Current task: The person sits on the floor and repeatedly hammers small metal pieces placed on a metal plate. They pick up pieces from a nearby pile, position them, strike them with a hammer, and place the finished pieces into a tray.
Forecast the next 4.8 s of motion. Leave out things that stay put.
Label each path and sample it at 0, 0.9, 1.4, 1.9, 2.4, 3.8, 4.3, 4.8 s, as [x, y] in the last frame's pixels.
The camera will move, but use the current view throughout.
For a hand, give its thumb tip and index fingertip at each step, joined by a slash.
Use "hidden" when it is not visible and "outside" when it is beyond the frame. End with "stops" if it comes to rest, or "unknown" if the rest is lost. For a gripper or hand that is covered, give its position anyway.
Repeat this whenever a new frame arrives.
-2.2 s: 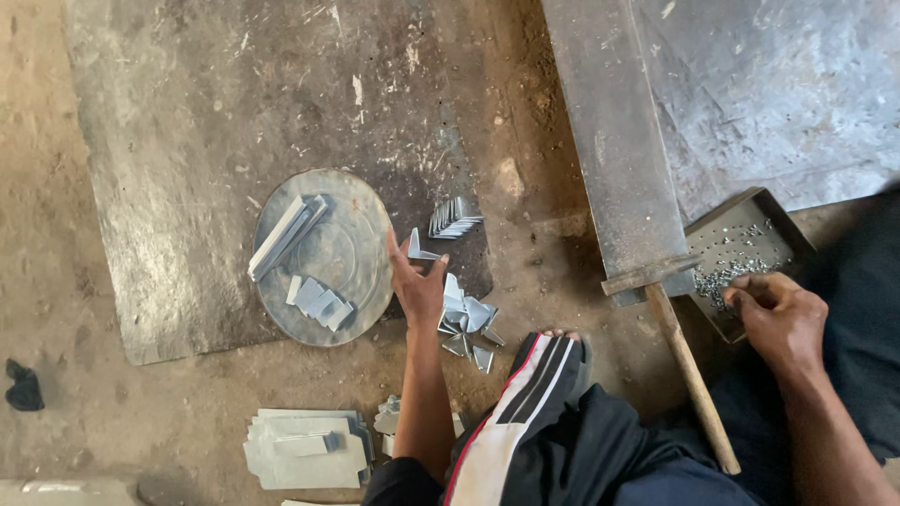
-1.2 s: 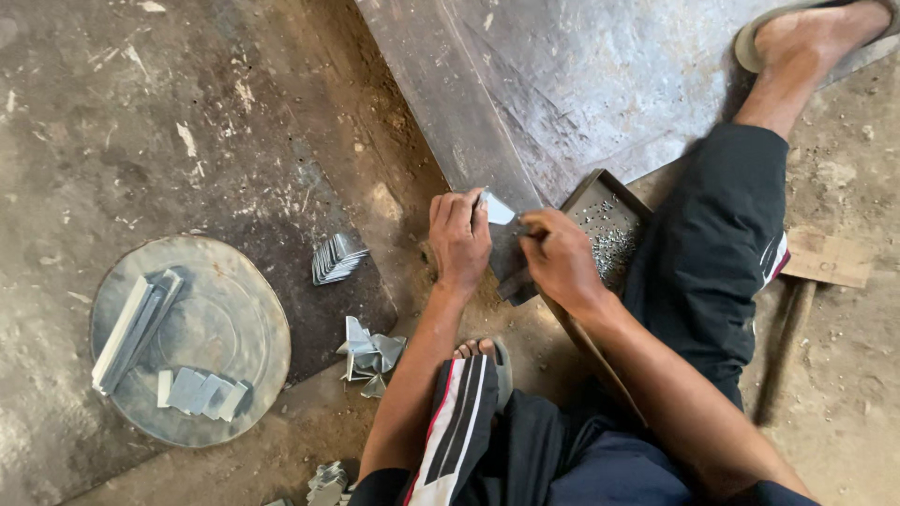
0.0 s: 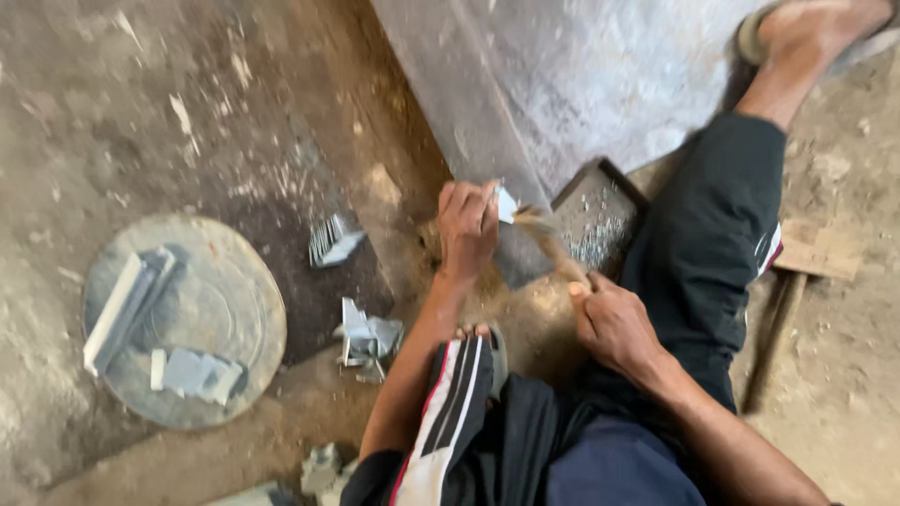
metal-headed hammer with wooden handle: [565, 264] [595, 288] [608, 300] [608, 300] [608, 300] [593, 255] [675, 302] [617, 291]
small folded metal piece: [505, 205] [523, 202] [500, 190] [504, 187] [534, 195] [542, 197] [552, 197] [563, 202]
left hand: [496, 199]/[500, 184] [509, 196]/[517, 172] [494, 197]/[495, 175] [500, 180]/[497, 168] [523, 190]/[530, 171] [536, 192]/[541, 178] [545, 192]/[553, 177] [556, 194]/[562, 180]
right hand: [575, 289]/[588, 312] [603, 302]/[605, 344] [607, 215]/[608, 217] [619, 213]/[621, 212] [548, 221]/[562, 221] [598, 282]/[616, 307] [658, 306]/[639, 316] [628, 292]/[619, 335]

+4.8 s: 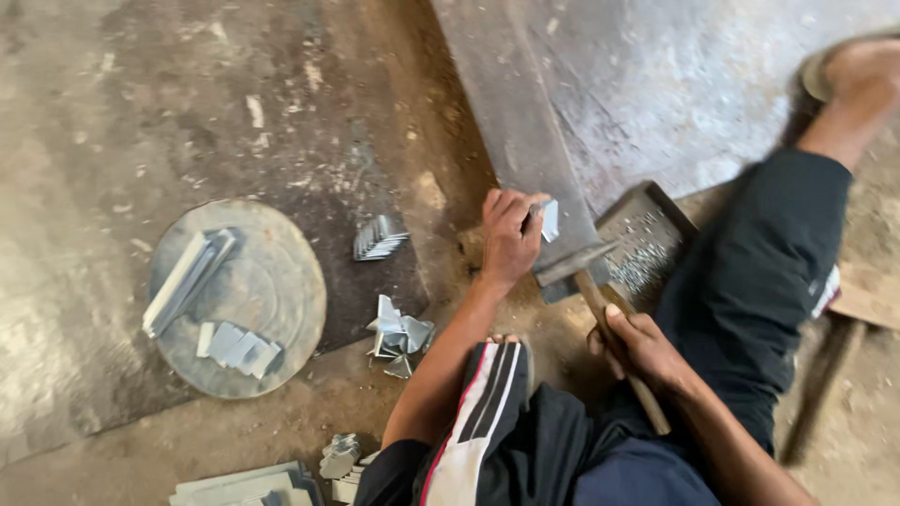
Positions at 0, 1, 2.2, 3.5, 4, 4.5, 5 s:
metal-headed hammer with wooden handle: [602, 312] [605, 316] [605, 316] [623, 256] [699, 326] [621, 316] [621, 316]
small folded metal piece: hidden [367, 242] [564, 191] [578, 205] [584, 209] [551, 203] [557, 199]
left hand: [542, 211]/[546, 199] [385, 252]/[327, 220] [552, 182]/[551, 172] [565, 201]/[572, 188] [572, 200]/[578, 191] [564, 197]/[560, 190] [558, 197]/[550, 194]
right hand: [612, 314]/[600, 356] [633, 256]/[642, 263] [583, 223]/[590, 221] [642, 288]/[642, 302] [658, 323]/[643, 322] [654, 291]/[650, 289] [638, 257]/[644, 262]

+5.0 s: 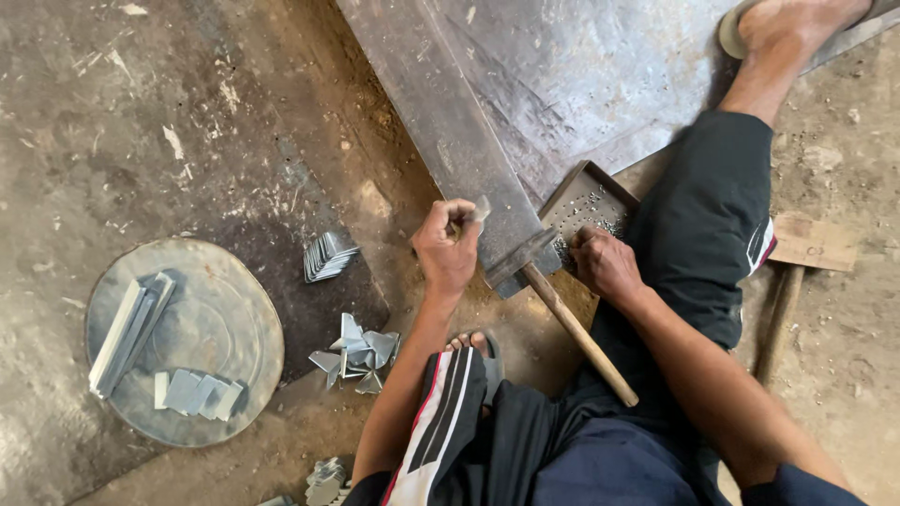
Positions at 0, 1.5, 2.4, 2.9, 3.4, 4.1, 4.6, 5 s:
metal-headed hammer with wooden handle: [561, 311] [541, 302] [520, 328] [520, 328] [520, 328] [520, 328] [547, 312] [544, 280]
left hand: [477, 210]/[467, 208] [484, 205]/[482, 196] [464, 202]/[461, 194] [474, 205]/[473, 194] [460, 198]/[458, 187] [462, 199]/[458, 188] [476, 206]/[473, 196] [482, 210]/[480, 200]
right hand: [572, 252]/[579, 255] [543, 319]/[558, 294] [506, 228]/[506, 232] [543, 289]/[553, 273] [498, 224]/[497, 218] [506, 226]/[509, 224] [559, 336]/[566, 340] [568, 294]/[575, 315]

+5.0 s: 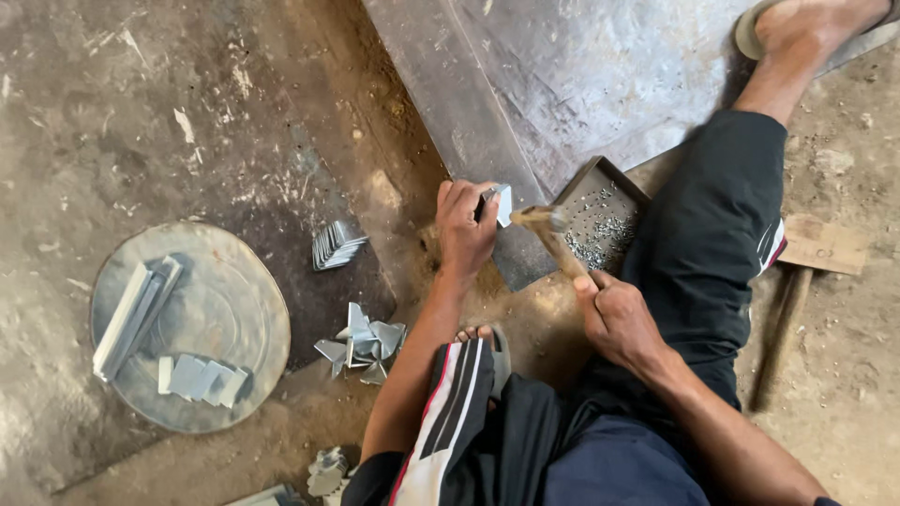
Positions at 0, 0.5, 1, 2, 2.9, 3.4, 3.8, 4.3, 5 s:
metal-headed hammer with wooden handle: [565, 259] [567, 264] [587, 254] [599, 305] [599, 305] [599, 305] [601, 299] [595, 245] [586, 256]
small folded metal piece: [502, 204] [505, 200] [507, 207] [344, 325] [344, 352] stops
small folded metal piece: hidden hidden hidden hidden [353, 263] [529, 188] [525, 194] stops
left hand: [495, 196]/[495, 186] [498, 196]/[499, 185] [500, 201]/[503, 188] [352, 319]/[345, 306] [359, 269]/[339, 251] [520, 176]/[517, 169] [511, 184]/[511, 170] [519, 192]/[520, 178] [519, 194]/[524, 178]
right hand: [579, 281]/[585, 303] [570, 281]/[577, 291] [599, 296]/[589, 312] [600, 256]/[595, 246] [627, 231]/[622, 229] [562, 223]/[567, 221] [572, 258]/[591, 246] [611, 284]/[606, 295] [602, 282]/[605, 323]

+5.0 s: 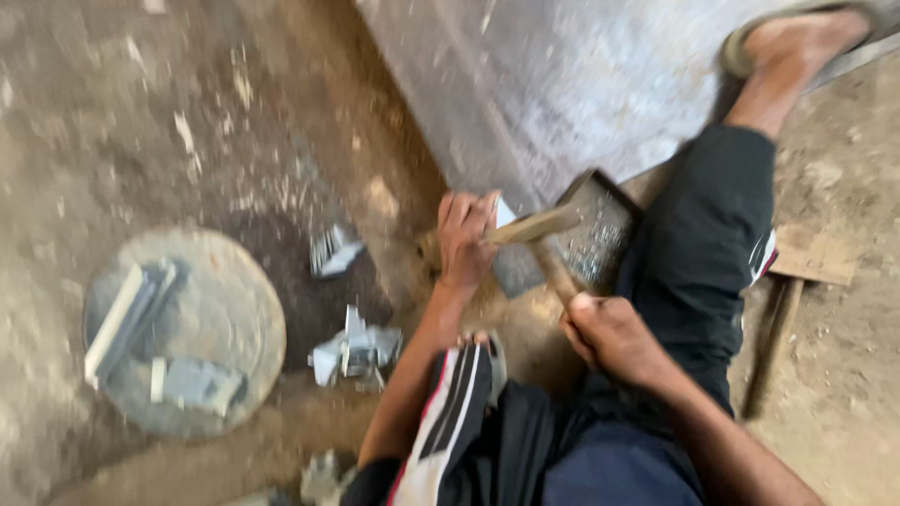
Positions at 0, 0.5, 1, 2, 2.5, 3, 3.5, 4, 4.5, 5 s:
metal-headed hammer with wooden handle: [554, 270] [548, 262] [836, 280] outside outside outside outside outside outside [836, 270]
square tray of rivets: [593, 231] [593, 231] [593, 231] [604, 245] [622, 179] [605, 161] stops
small folded metal piece: [502, 212] [499, 215] [469, 256] [394, 355] [485, 341] [587, 324] [592, 359] [590, 352] [429, 352] [374, 327]
left hand: [492, 208]/[497, 193] [491, 208]/[495, 193] [460, 245]/[456, 232] [406, 365]/[406, 356] [492, 419]/[488, 415] [608, 327]/[612, 326] [607, 371]/[612, 369] [605, 362]/[601, 349] [448, 407]/[447, 401] [401, 391]/[398, 392]
right hand: [571, 296]/[576, 336] [569, 293]/[586, 316] [796, 289]/[794, 320] [634, 275]/[642, 280] [663, 219]/[658, 235] [761, 212]/[812, 156] [752, 286]/[813, 249] [675, 366]/[702, 325] [560, 323]/[556, 300] [809, 295]/[824, 300]

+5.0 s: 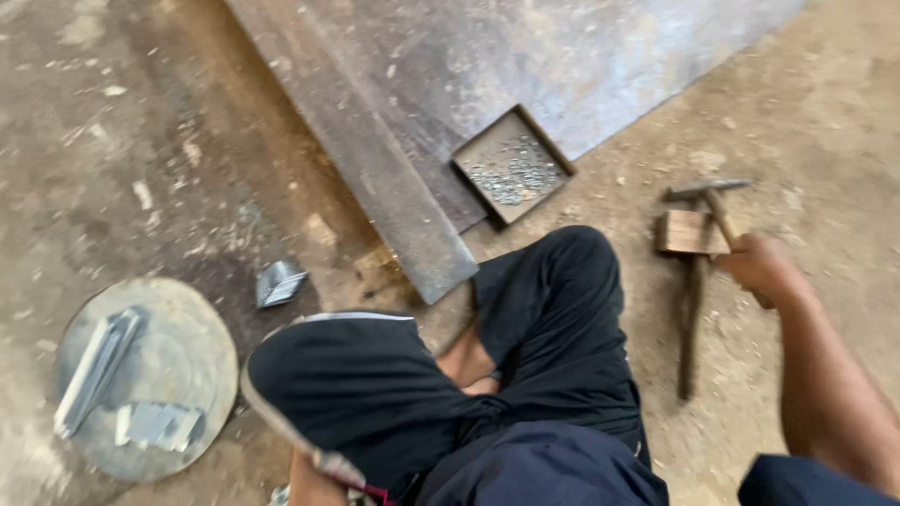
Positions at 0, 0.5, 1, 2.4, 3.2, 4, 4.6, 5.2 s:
metal-headed hammer with wooden handle: [724, 229] [481, 291] [462, 307] [462, 307] [447, 254] [441, 253] [464, 255] [484, 315]
small folded metal piece: [282, 322] [207, 295] [383, 246] [378, 219] [391, 221] [389, 222] [390, 224] [211, 337]
left hand: [346, 400]/[343, 402] [242, 292]/[205, 277] [383, 238]/[382, 229] [372, 217]/[368, 205] [386, 216]/[385, 207] [384, 221]/[384, 208] [384, 220]/[383, 209] [197, 338]/[188, 325]
right hand: [711, 258]/[728, 261] [491, 335]/[514, 335] [510, 193]/[503, 189] [416, 239]/[419, 244] [462, 280]/[478, 305] [450, 282]/[468, 309] [467, 282]/[479, 307] [504, 206]/[506, 196]

